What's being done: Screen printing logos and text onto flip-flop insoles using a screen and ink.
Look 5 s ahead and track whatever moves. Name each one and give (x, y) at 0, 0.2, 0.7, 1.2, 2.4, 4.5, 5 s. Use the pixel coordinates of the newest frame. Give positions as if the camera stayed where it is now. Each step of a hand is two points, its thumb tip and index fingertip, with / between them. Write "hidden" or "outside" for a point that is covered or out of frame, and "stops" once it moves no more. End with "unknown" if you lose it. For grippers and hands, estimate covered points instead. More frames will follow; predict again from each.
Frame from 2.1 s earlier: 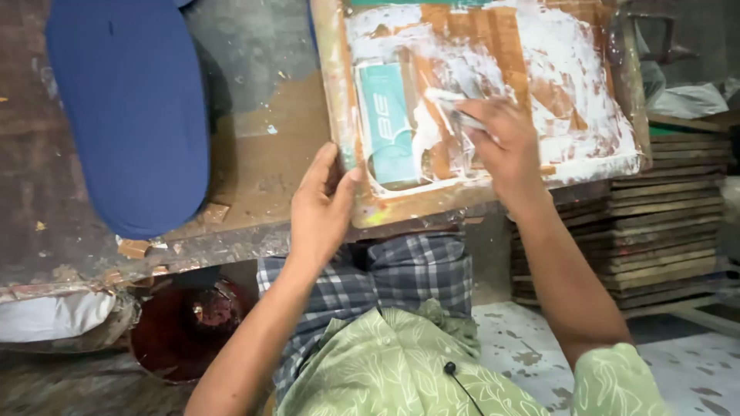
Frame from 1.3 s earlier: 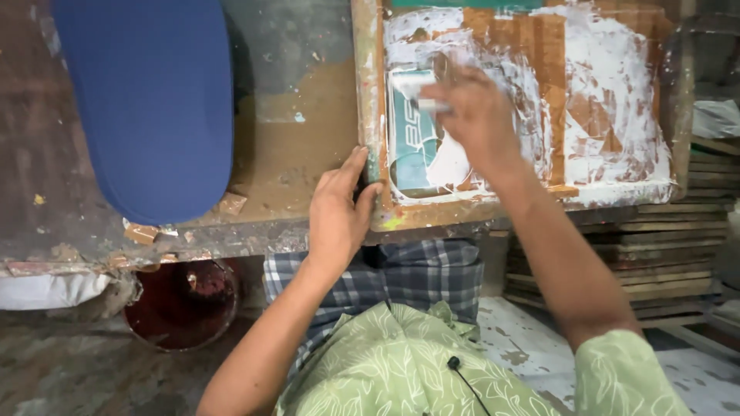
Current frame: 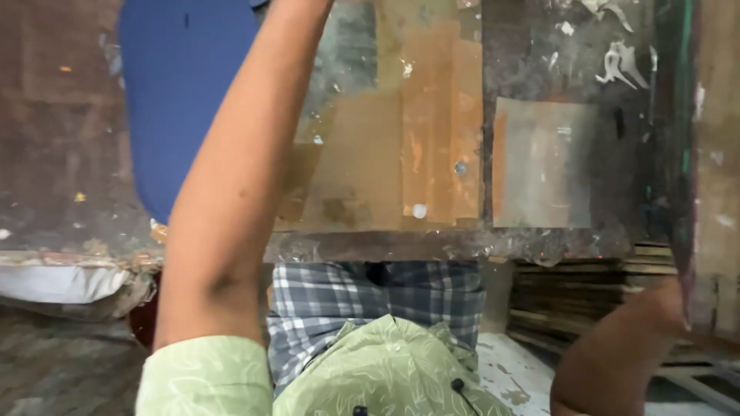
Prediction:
wooden printing screen: (658, 137) (684, 140) hidden hidden (512, 120) hidden (542, 125)
small ink-covered squeegee: hidden hidden hidden hidden (430, 216) hidden (502, 210)
blue insole: (173, 92) (173, 92) (396, 98) (436, 103) hidden hidden hidden
blue insole: hidden hidden (205, 104) (205, 104) (205, 104) (434, 99) (393, 72)

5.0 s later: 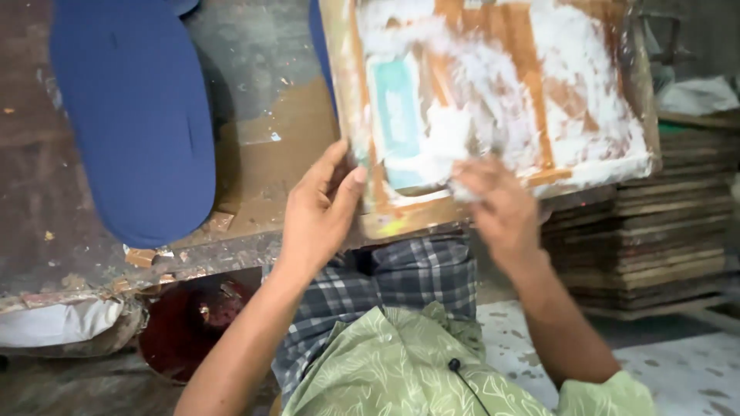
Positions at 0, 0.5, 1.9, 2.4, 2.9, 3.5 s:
wooden printing screen: (491, 87) (478, 88) hidden hidden (623, 140) (483, 88)
small ink-covered squeegee: (465, 183) (393, 98) hidden hidden (701, 105) (414, 157)
blue insole: (136, 113) (136, 113) (136, 113) (346, 89) (374, 87) hidden
left hand: (367, 178)/(353, 138) (353, 194)/(334, 156) (180, 153)/(73, 118) (406, 182)/(401, 155) (406, 210)/(422, 185) (358, 197)/(346, 164)
right hand: (481, 196)/(465, 167) (399, 113)/(387, 104) unknown

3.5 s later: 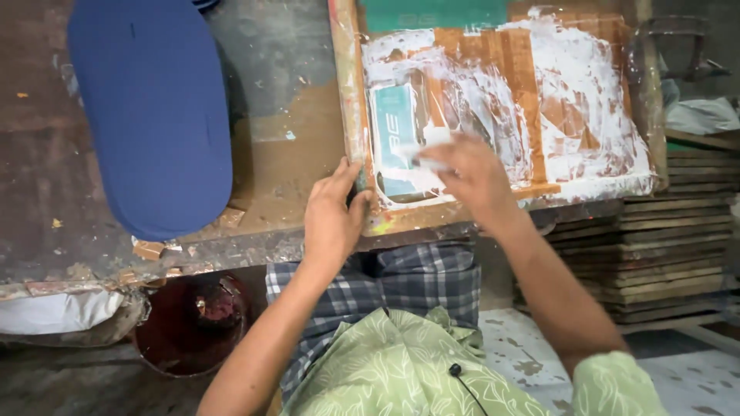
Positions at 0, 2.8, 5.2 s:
wooden printing screen: (497, 92) (682, 144) hidden
small ink-covered squeegee: (425, 158) outside hidden
blue insole: (153, 110) (396, 87) hidden
left hand: (366, 196)/(356, 163) (419, 198)/(439, 176) (271, 92)/(187, 34)
right hand: (437, 170)/(427, 153) outside unknown

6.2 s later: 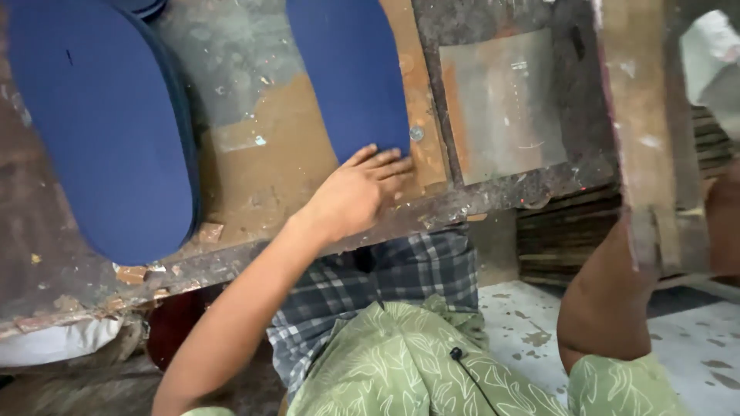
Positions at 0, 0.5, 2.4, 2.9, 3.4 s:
wooden printing screen: (647, 121) (457, 76) (624, 54) (636, 79) (651, 110)
small ink-covered squeegee: (711, 58) (411, 186) hidden hidden (715, 65)
blue insole: (102, 127) (102, 127) (102, 127) (337, 66) (362, 78)
left hand: (386, 195)/(407, 169) (336, 186)/(306, 152) (169, 128)/(57, 96) (385, 162)/(382, 126) (404, 198)/(420, 172)
right hand: (719, 87)/(718, 70) (429, 198)/(406, 180) (514, 116)/(517, 97) unknown

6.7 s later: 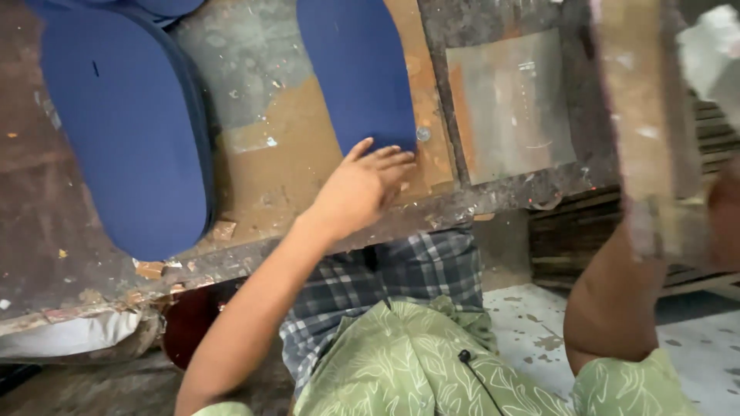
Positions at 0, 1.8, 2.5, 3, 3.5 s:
wooden printing screen: (647, 116) (676, 83) (683, 106) (689, 123) (627, 125)
small ink-covered squeegee: (711, 64) outside outside outside (696, 123)
blue insole: (358, 72) (389, 88) hidden hidden hidden
blue insole: (125, 133) (125, 133) (154, 137) (375, 46) (390, 88)
left hand: (394, 190)/(411, 162) (354, 97)/(347, 89) (253, 215)/(192, 184) (422, 138)/(428, 107) (436, 211)/(451, 181)
right hand: (690, 92)/(706, 48) outside unknown

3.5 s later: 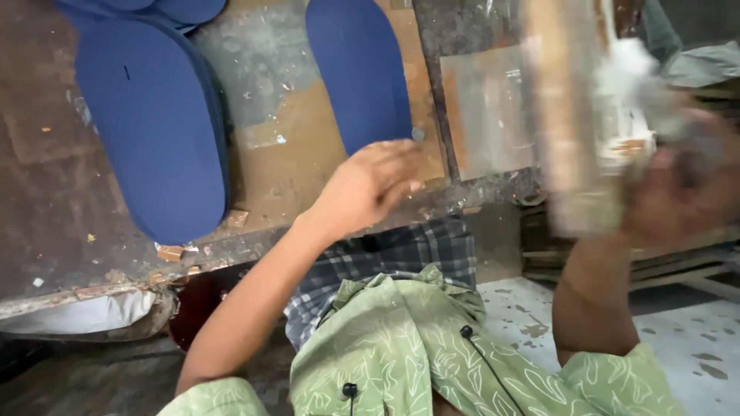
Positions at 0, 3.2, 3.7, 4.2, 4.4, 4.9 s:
wooden printing screen: (578, 98) hidden (670, 95) (510, 83) (440, 77) (450, 73)
small ink-covered squeegee: (638, 92) hidden (736, 58) (520, 105) (443, 122) (413, 174)
blue insole: (153, 129) (355, 53) (363, 81) (363, 81) (363, 81) hidden
left hand: (410, 193)/(423, 163) (388, 139)/(407, 107) unknown

